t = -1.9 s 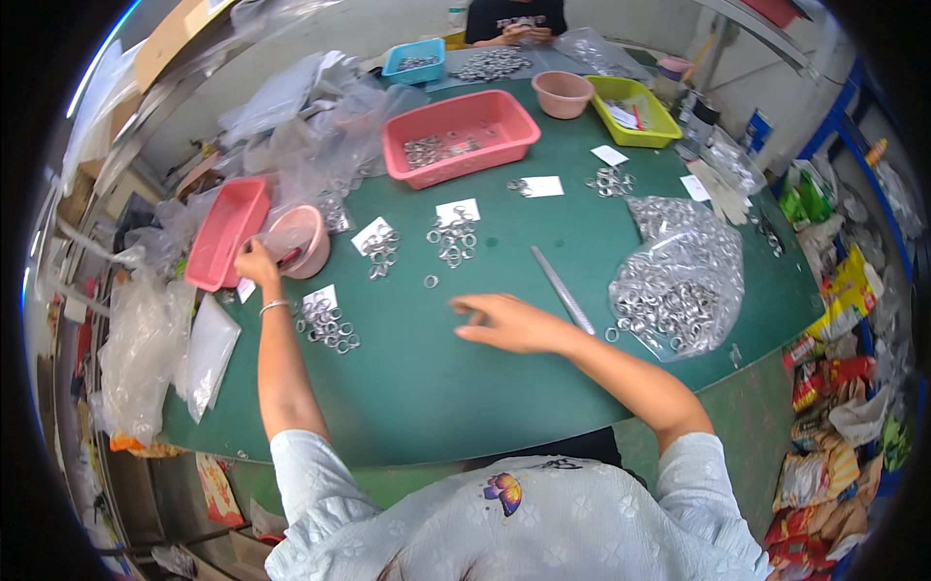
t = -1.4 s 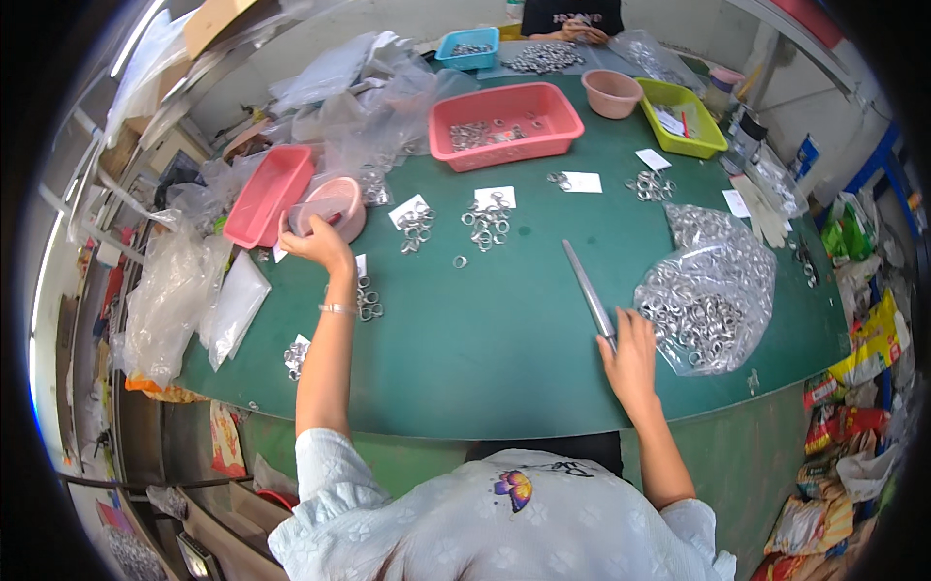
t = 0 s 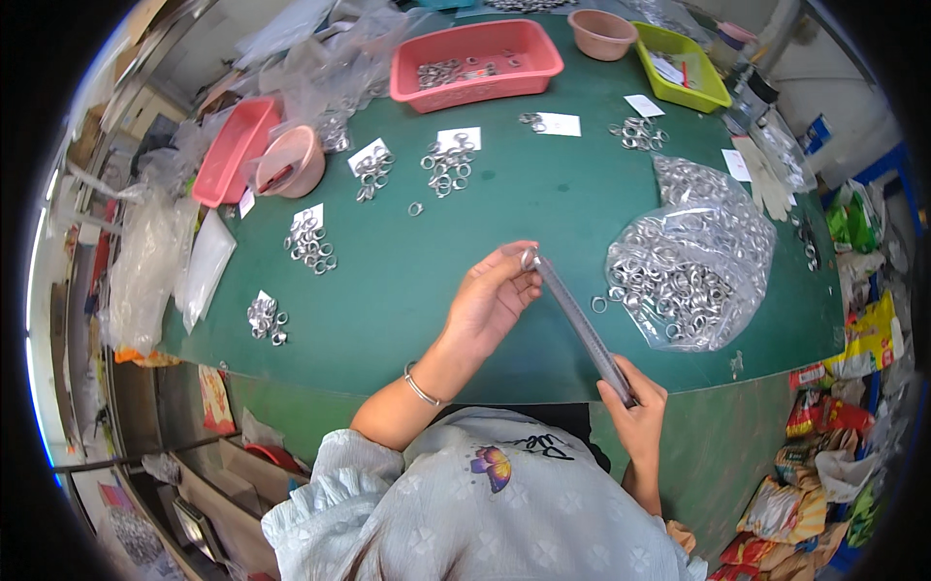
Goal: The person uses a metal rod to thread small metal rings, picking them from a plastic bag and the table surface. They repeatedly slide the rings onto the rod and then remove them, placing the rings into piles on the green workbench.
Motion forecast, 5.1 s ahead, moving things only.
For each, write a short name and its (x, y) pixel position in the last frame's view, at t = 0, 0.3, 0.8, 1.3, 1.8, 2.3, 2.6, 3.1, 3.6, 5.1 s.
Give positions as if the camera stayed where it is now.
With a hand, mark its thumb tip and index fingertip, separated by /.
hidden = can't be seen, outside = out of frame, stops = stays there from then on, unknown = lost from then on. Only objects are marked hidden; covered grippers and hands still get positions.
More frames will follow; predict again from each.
tapered metal ring-sizing rod: (585, 330) (565, 331) (532, 329) (520, 338) (514, 337) (517, 336) (527, 330) (526, 201) (547, 216) (639, 278)
silver ring: (528, 260) (542, 307) (550, 344) (543, 358) (540, 354) (536, 349) (541, 343) (448, 152) (467, 202) hidden
left hand: (518, 249)/(534, 247) (532, 304)/(547, 293) (542, 354)/(555, 322) (538, 374)/(549, 341) (536, 375)/(550, 335) (532, 370)/(545, 336) (538, 356)/(550, 335) (437, 148)/(448, 147) (448, 191)/(471, 194) (551, 274)/(558, 256)
right hand: (602, 383)/(616, 356) (591, 380)/(601, 351) (571, 383)/(583, 352) (564, 396)/(577, 362) (570, 392)/(579, 358) (565, 388)/(576, 358) (562, 385)/(565, 358) (570, 244)/(579, 222) (558, 248)/(540, 250) (633, 312)/(622, 301)

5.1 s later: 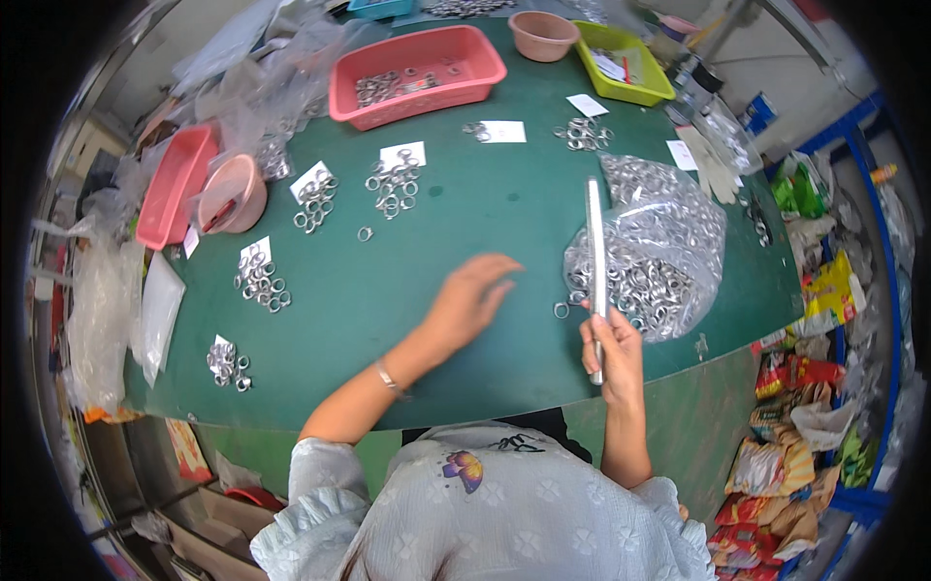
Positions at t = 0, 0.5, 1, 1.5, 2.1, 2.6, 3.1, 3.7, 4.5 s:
tapered metal ring-sizing rod: (596, 280) (646, 296) (580, 255) (554, 253) (545, 261) (559, 273) (685, 330) (569, 314) (505, 280)
silver ring: hidden hidden hidden hidden hidden hidden hidden (519, 235) (455, 234)
left hand: (510, 288)/(514, 269) (563, 321)/(565, 309) (301, 197)/(302, 185) (317, 185)/(320, 172) (342, 203)/(339, 188) (419, 186)/(392, 163) (596, 322)/(605, 312) (507, 236)/(516, 228) (450, 240)/(452, 223)
right hand: (595, 315)/(583, 305) (630, 326)/(627, 321) (567, 298)/(569, 283) (541, 292)/(544, 279) (533, 302)/(535, 289) (547, 315)/(547, 300) (662, 350)/(661, 335) (585, 373)/(593, 345) (549, 329)/(555, 297)

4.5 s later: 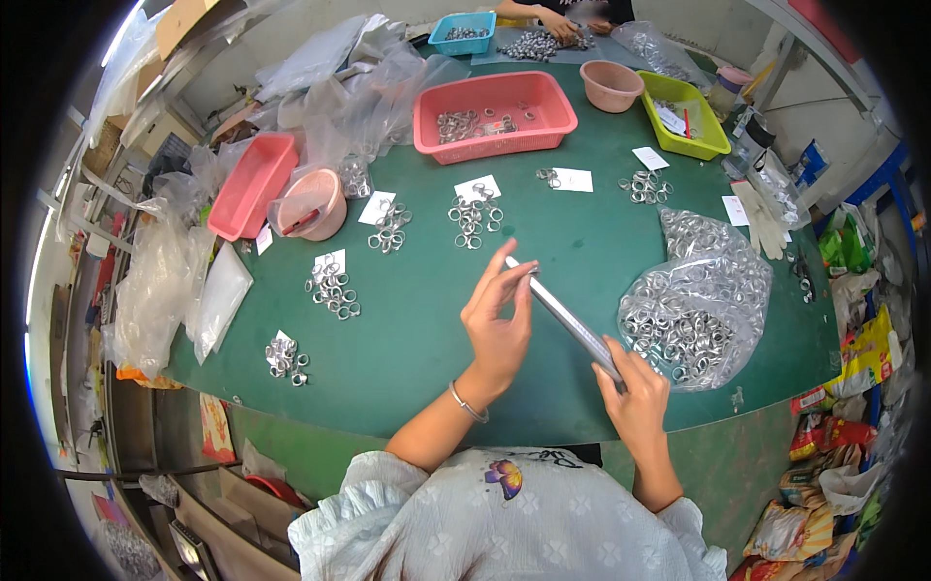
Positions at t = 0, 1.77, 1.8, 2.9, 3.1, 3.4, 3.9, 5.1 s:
tapered metal ring-sizing rod: (567, 320) (489, 306) (489, 307) (477, 323) (471, 329) (483, 309) (475, 302) (501, 283)
silver ring: (529, 273) (512, 307) (512, 306) (511, 323) (507, 325) (508, 310) (503, 314) (527, 304)
left hand: (524, 278)/(527, 262) (510, 323)/(516, 299) (511, 321)/(516, 298) (518, 344)/(518, 317) (512, 340)/(513, 318) (512, 324)/(517, 305) (502, 320)/(502, 296) (538, 316)/(544, 296)
right hand: (601, 368)/(610, 339) (537, 347)/(538, 317) (538, 348)/(538, 318) (537, 357)/(531, 336) (532, 358)/(530, 335) (532, 343)/(535, 320) (529, 347)/(519, 346) (553, 335)/(538, 345)

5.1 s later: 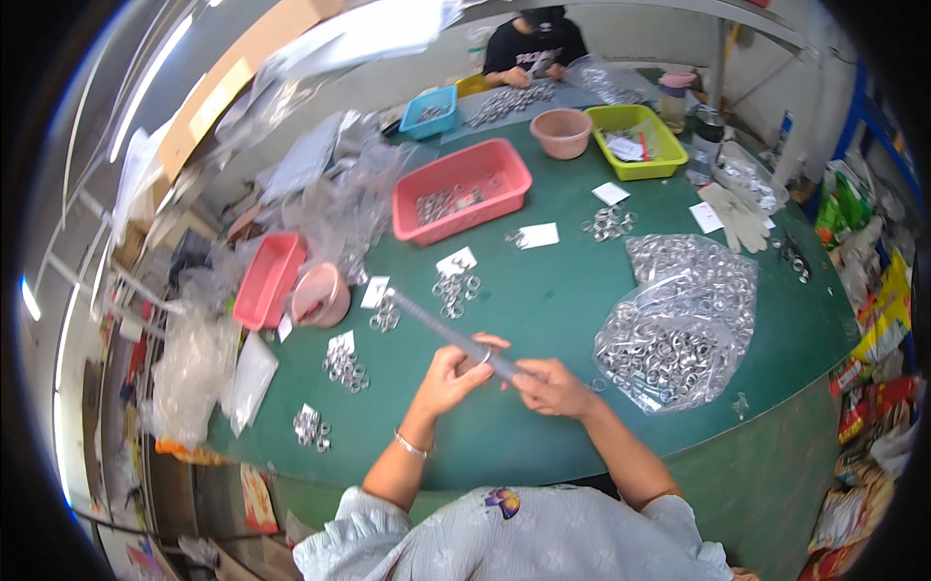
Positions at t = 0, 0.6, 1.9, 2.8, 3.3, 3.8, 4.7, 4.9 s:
tapered metal ring-sizing rod: (463, 343) (451, 397) (470, 389) (465, 406) (473, 404) (465, 412) (459, 490) (456, 495)
silver ring: (486, 357) (481, 409) (502, 408) (496, 421) (505, 432) (502, 429) (495, 507) (490, 513)
left hand: (494, 366)/(502, 348) (489, 429)/(492, 394) (504, 421)/(506, 393) (503, 445)/(506, 404) (503, 456)/(513, 414) (507, 449)/(508, 420) (492, 534)/(498, 500) (489, 536)/(494, 506)
right hand: (514, 381)/(506, 392) (515, 434)/(518, 406) (529, 436)/(543, 446) (517, 446)/(534, 433) (526, 460)/(525, 465) (517, 460)/(525, 445) (509, 527)/(521, 514) (505, 531)/(519, 517)

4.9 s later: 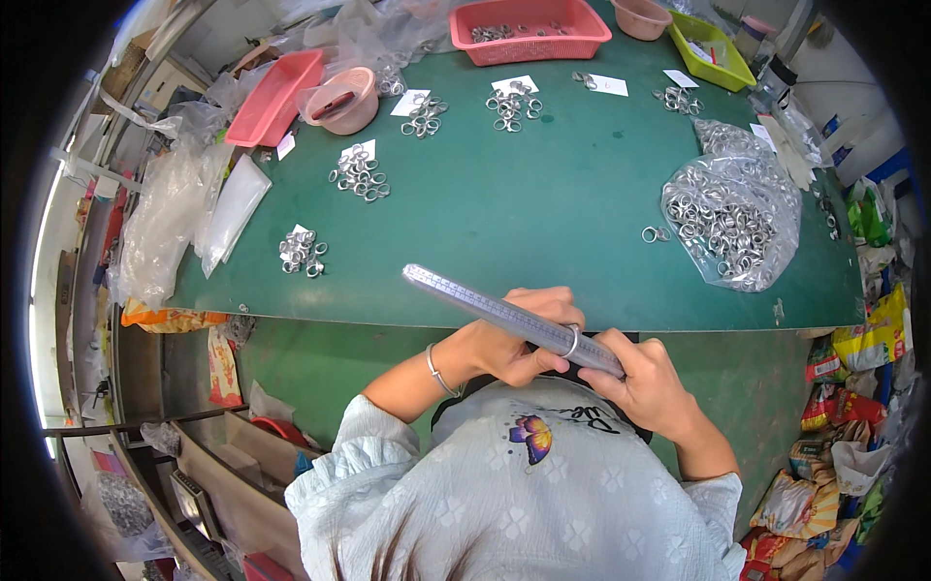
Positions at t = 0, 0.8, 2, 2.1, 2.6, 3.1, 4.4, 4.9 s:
tapered metal ring-sizing rod: (515, 320) (524, 289) (632, 338) (635, 344) (656, 347) (574, 259) (491, 358) (569, 303)
silver ring: (572, 341) (564, 321) (619, 352) (624, 356) (634, 369) (592, 301) (544, 374) (451, 253)
left hand: (571, 375)/(573, 334) (559, 340)/(574, 289) (604, 362)/(624, 384) (601, 358)/(623, 389) (608, 374)/(634, 398) (599, 329)/(603, 278) (535, 391)/(544, 351) (449, 253)/(466, 230)
right hand: (577, 376)/(594, 358) (572, 363)/(588, 346) (645, 366)/(602, 339) (646, 367)/(602, 340) (660, 380)/(606, 347) (586, 352)/(594, 330) (565, 409)/(577, 387) (610, 371)/(618, 360)

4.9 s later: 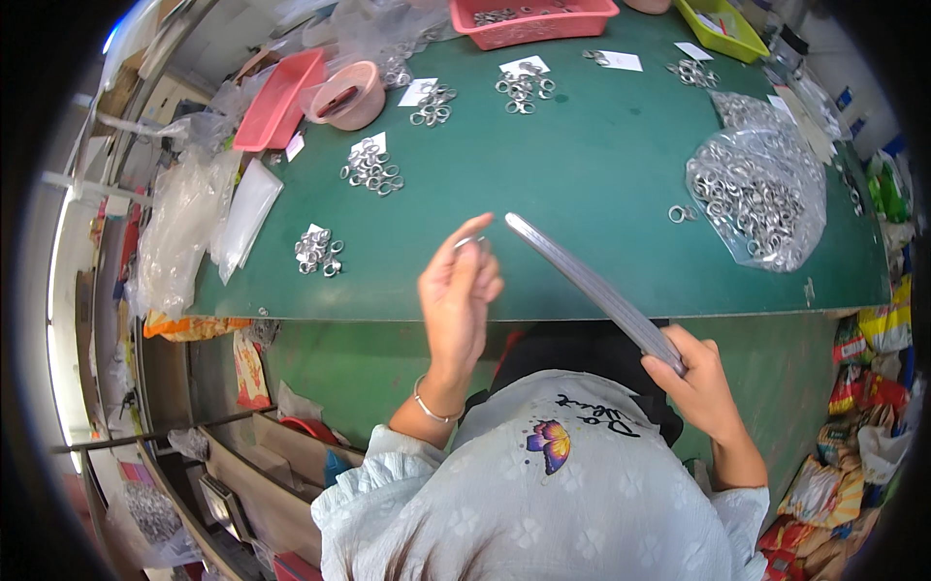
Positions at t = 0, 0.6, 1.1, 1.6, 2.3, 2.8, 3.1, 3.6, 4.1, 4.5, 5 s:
tapered metal ring-sizing rod: (598, 290) (595, 293) (584, 303) (583, 303) (596, 287) (592, 231) (631, 185) (754, 186) (816, 238) (810, 251) (765, 234)
silver ring: (470, 243) (569, 269) (624, 321) (621, 322) (627, 303) (634, 235) (538, 95) (670, 84) (666, 68) stops
left hand: (468, 243)/(485, 217) (563, 275)/(583, 260) (611, 336)/(626, 315) (609, 340)/(623, 322) (625, 315)/(633, 298) (633, 252)/(631, 234) (535, 96)/(548, 90) (675, 99)/(670, 79) (738, 211)/(754, 203) (744, 211)/(744, 206) (739, 145)/(739, 135)
right hand: (643, 362)/(652, 350) (642, 354)/(652, 334) (640, 372)/(646, 339) (638, 373)/(642, 342) (644, 354)/(647, 329) (649, 289)/(657, 265) (676, 247)/(681, 237) (747, 242)/(737, 241) (791, 272)/(780, 266) (785, 286)/(778, 280) (756, 301)/(751, 290)

